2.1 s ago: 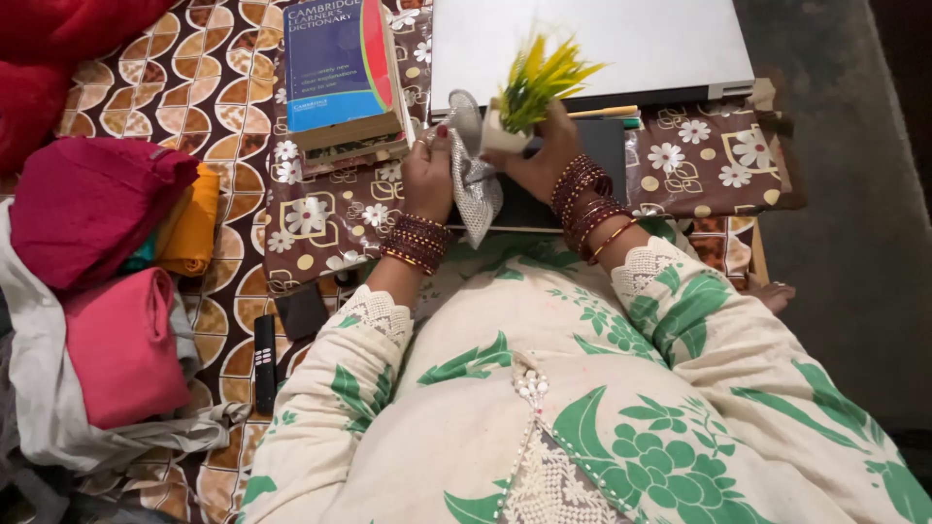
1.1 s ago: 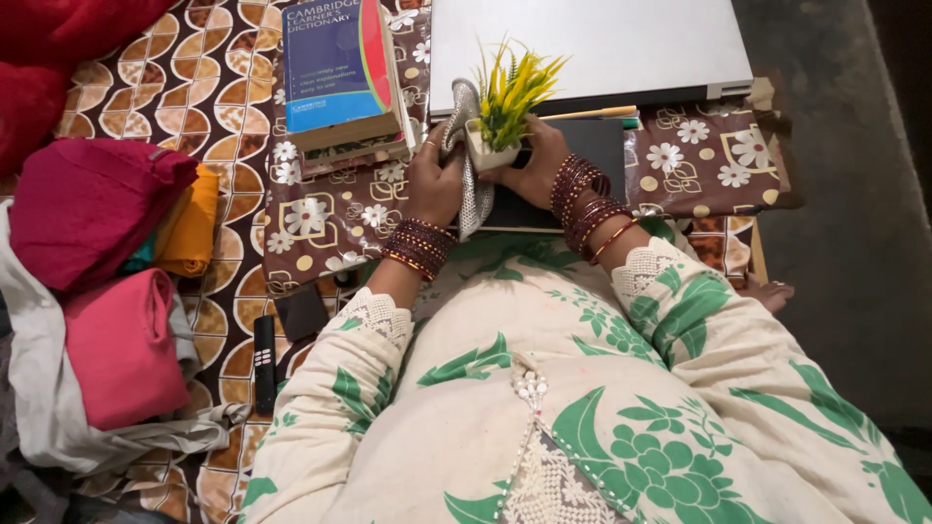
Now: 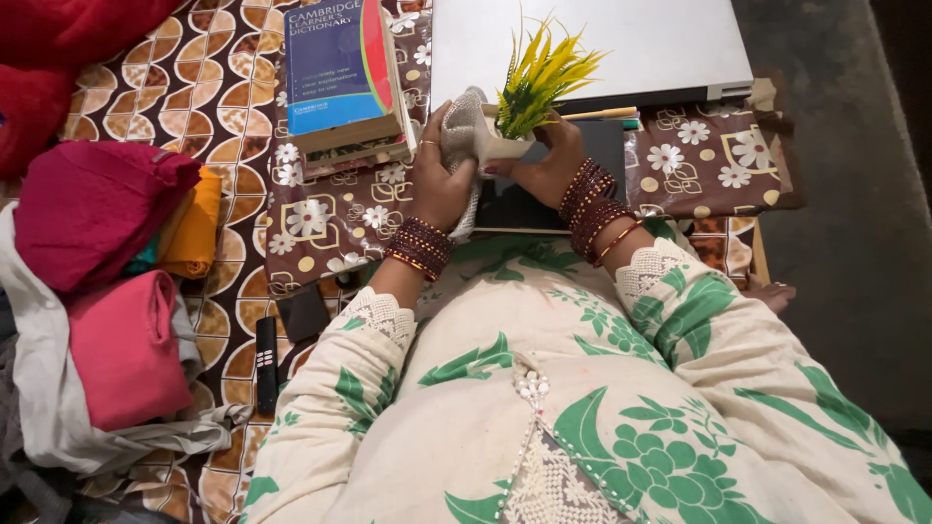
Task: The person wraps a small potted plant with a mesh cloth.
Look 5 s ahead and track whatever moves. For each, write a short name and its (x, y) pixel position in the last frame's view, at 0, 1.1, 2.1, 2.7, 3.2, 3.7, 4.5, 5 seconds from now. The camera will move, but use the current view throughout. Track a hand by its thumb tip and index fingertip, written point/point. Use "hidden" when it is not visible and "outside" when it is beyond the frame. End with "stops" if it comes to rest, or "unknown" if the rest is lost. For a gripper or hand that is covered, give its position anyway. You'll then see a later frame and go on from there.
silver-grey mesh cloth: (462, 143) (469, 155) (480, 174) (476, 182) (477, 192) (476, 195) (468, 177) (464, 149)
left hand: (471, 159)/(450, 98) (460, 157)/(457, 117) (483, 155)/(485, 118) (469, 146)/(475, 120) (467, 145)/(473, 121) (473, 146)/(476, 126) (443, 135)/(446, 123) (465, 159)/(447, 116)

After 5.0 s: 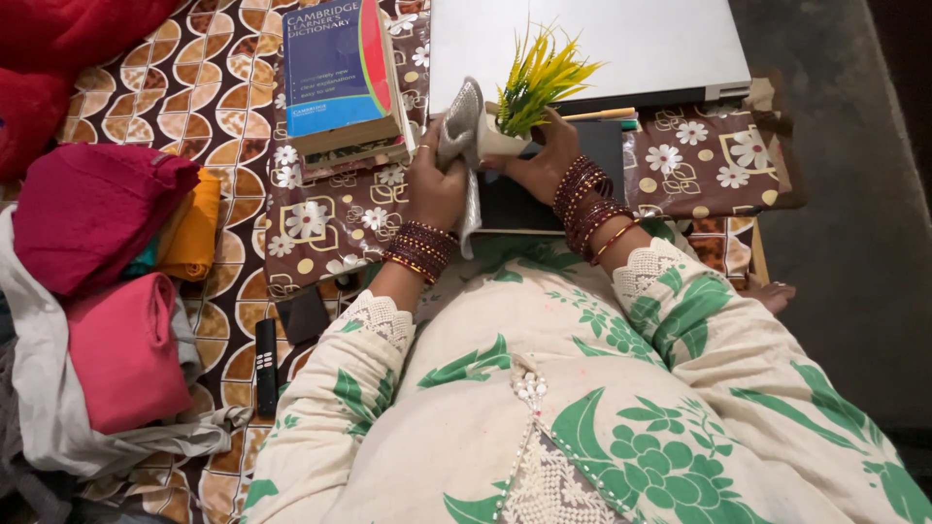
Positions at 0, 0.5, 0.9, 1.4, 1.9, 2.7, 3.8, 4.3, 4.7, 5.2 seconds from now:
small yellow-green plant in white pot: (523, 106) (526, 102) (539, 93) (522, 105) (506, 115) (519, 106) (502, 120) (506, 118) (520, 109) (510, 116)
silver-grey mesh cloth: (463, 148) (464, 161) (487, 178) (472, 158) (452, 146) (474, 149) (458, 148) (458, 150) (465, 158) (453, 145)
left hand: (464, 159)/(446, 116) (453, 156)/(460, 146) (472, 171)/(479, 174) (469, 155)/(470, 155) (463, 159)/(438, 121) (469, 157)/(466, 124) (457, 161)/(459, 124) (463, 156)/(454, 128) (464, 156)/(463, 140) (451, 146)/(437, 123)
right hand: (480, 158)/(515, 116) (485, 155)/(512, 117) (493, 139)/(530, 105) (480, 158)/(515, 114) (479, 173)/(503, 128) (482, 159)/(514, 118) (475, 183)/(498, 135) (475, 179)/(500, 133) (486, 159)/(516, 118) (476, 172)/(505, 130)

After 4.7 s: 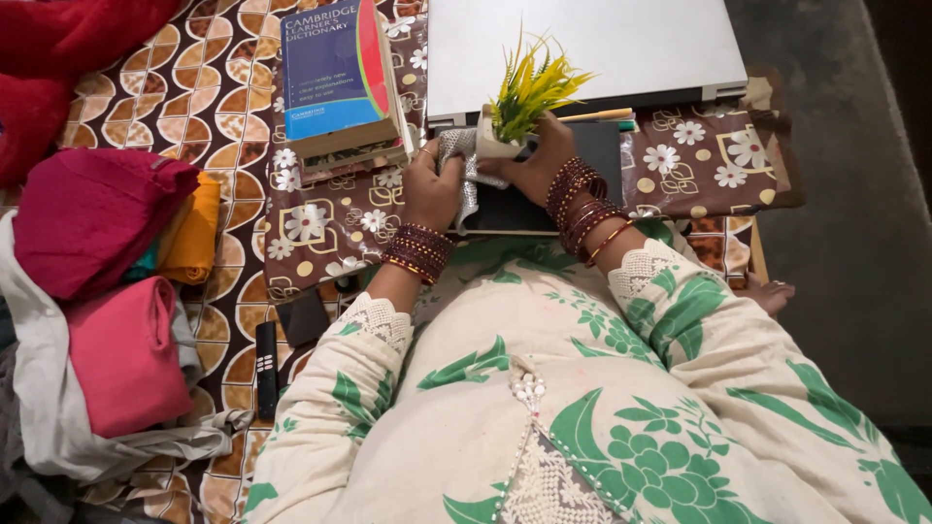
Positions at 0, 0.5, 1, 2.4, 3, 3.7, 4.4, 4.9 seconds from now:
left hand: (462, 158)/(460, 142) (449, 149)/(435, 126) (462, 158)/(442, 128) (477, 152)/(463, 107) (486, 162)/(477, 120) (474, 152)/(462, 114) (481, 159)/(469, 126) (481, 157)/(470, 120)

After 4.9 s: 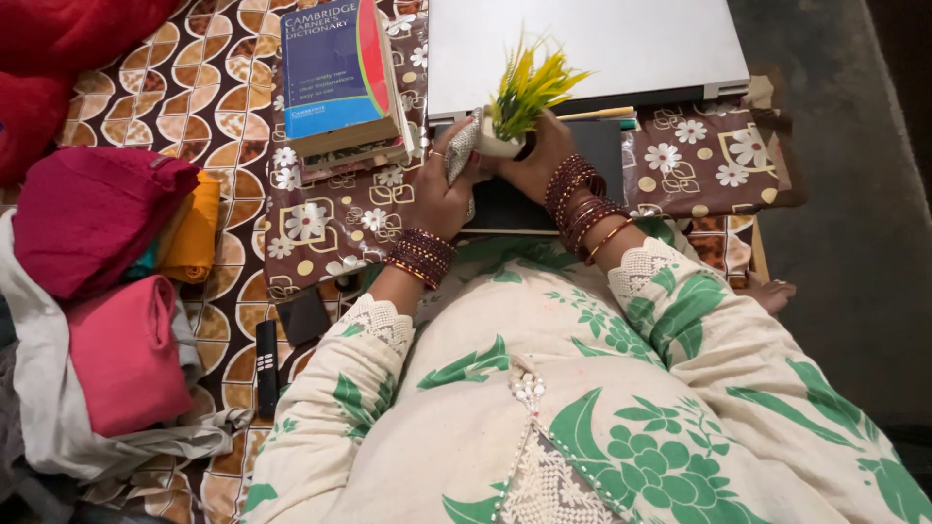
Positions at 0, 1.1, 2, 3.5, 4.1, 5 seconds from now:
small yellow-green plant in white pot: (517, 108) (503, 120) (501, 121) (501, 120) (498, 122) (516, 107)
silver-grey mesh cloth: (462, 150) (452, 148) (447, 146) (447, 147) (443, 147) (452, 150)
left hand: (481, 157)/(471, 119) (466, 145)/(458, 112) (465, 140)/(458, 107) (462, 144)/(453, 123) (453, 145)/(450, 135) (457, 148)/(448, 130)
right hand: (475, 158)/(510, 117) (469, 180)/(496, 133) (467, 181)/(492, 135) (467, 180)/(493, 136) (466, 178)/(492, 134) (477, 157)/(513, 118)

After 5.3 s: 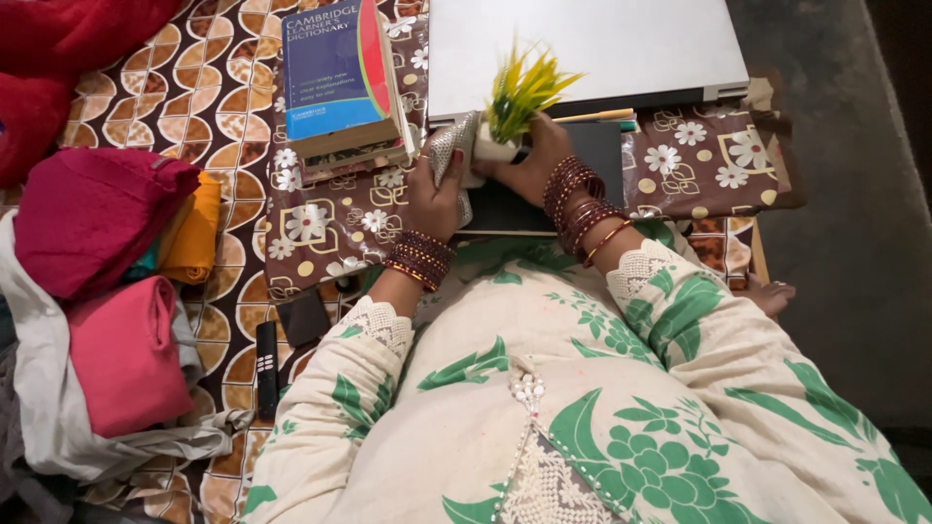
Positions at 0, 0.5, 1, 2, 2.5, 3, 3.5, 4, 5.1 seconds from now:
left hand: (461, 150)/(450, 127) (475, 152)/(462, 127) (467, 151)/(458, 132) (463, 140)/(454, 127) (469, 133)/(456, 121) (456, 147)/(446, 130) (449, 149)/(443, 135) (464, 150)/(452, 124) (461, 148)/(453, 144)

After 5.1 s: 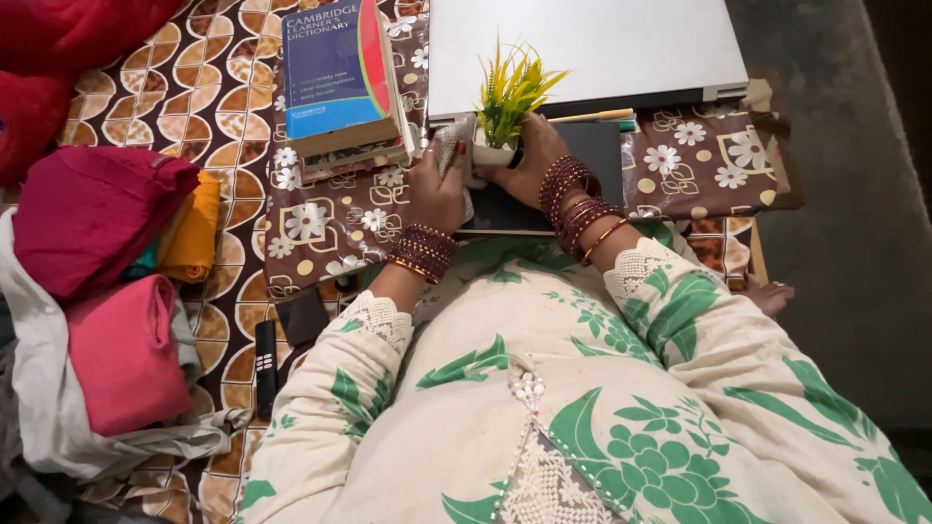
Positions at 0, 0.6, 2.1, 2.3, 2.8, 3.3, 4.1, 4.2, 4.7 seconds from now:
left hand: (462, 149)/(454, 144) (462, 146)/(453, 139) (472, 158)/(461, 146) (472, 151)/(462, 123) stops

